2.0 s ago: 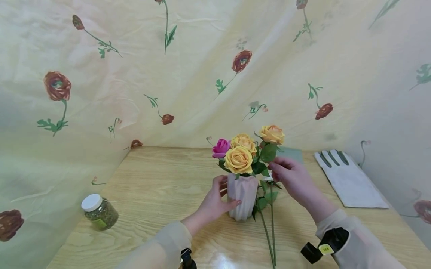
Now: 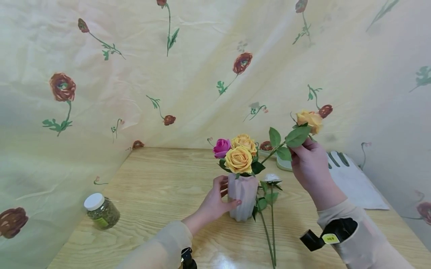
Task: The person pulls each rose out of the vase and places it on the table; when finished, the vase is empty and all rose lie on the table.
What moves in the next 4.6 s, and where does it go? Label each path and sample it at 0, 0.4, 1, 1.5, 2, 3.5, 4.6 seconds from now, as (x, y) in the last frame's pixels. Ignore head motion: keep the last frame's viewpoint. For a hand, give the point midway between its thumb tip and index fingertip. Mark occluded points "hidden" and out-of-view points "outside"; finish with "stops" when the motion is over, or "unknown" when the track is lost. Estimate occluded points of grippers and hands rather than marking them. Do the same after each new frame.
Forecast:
yellow rose: (298, 134) (312, 132) (335, 139) (340, 150) (343, 158) (286, 191) (290, 192)
right hand: (296, 137) (312, 139) (335, 144) (344, 154) (348, 160) (294, 190) (287, 176)

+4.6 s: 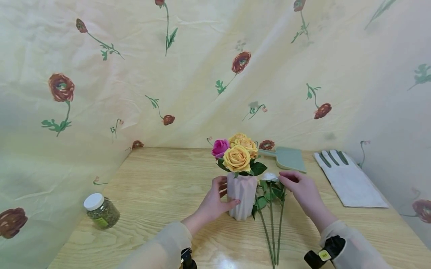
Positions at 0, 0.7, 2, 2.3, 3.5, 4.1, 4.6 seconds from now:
large yellow rose: (237, 160) (237, 160) (237, 160) (236, 159) (269, 151) (313, 136) (338, 138)
right hand: (286, 174) (274, 170) (253, 173) (248, 172) (264, 155) (309, 147) (343, 149)

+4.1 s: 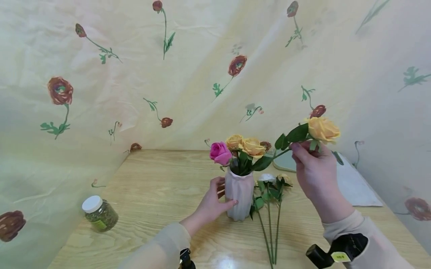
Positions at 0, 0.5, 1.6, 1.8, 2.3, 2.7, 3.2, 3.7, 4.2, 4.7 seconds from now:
large yellow rose: (307, 136) (333, 138) (338, 167) (323, 175) (303, 188) (295, 190) stops
right hand: (303, 146) (336, 148) (344, 170) (329, 175) (310, 188) (302, 191) (301, 192) (303, 196) (299, 188) (283, 174)

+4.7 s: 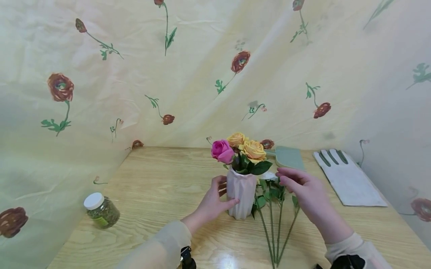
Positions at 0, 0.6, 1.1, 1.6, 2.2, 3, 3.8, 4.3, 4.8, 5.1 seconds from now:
yellow rose: (254, 152) (254, 152) (254, 152) (249, 152) (260, 149) (282, 138) (326, 133) (349, 141) (344, 159) (330, 172)
right hand: (286, 173) (263, 175) (258, 169) (253, 164) (260, 156) (286, 141) (329, 132) (352, 140) (351, 160) (338, 171)

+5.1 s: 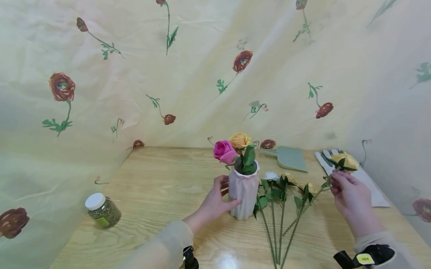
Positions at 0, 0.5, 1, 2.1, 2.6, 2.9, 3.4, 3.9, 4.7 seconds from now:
yellow rose: (335, 173) (320, 193) (312, 198) (320, 198) stops
right hand: (341, 171) (328, 191) (322, 197) (308, 173) (290, 161) (280, 159) (257, 154) (252, 154) (246, 155)

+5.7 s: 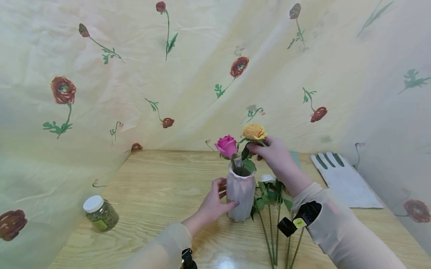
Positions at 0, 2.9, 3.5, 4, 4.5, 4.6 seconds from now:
yellow rose: (253, 140) (336, 180) (329, 206) (325, 210) stops
right hand: (255, 144) (343, 175) (334, 201) (332, 204) stops

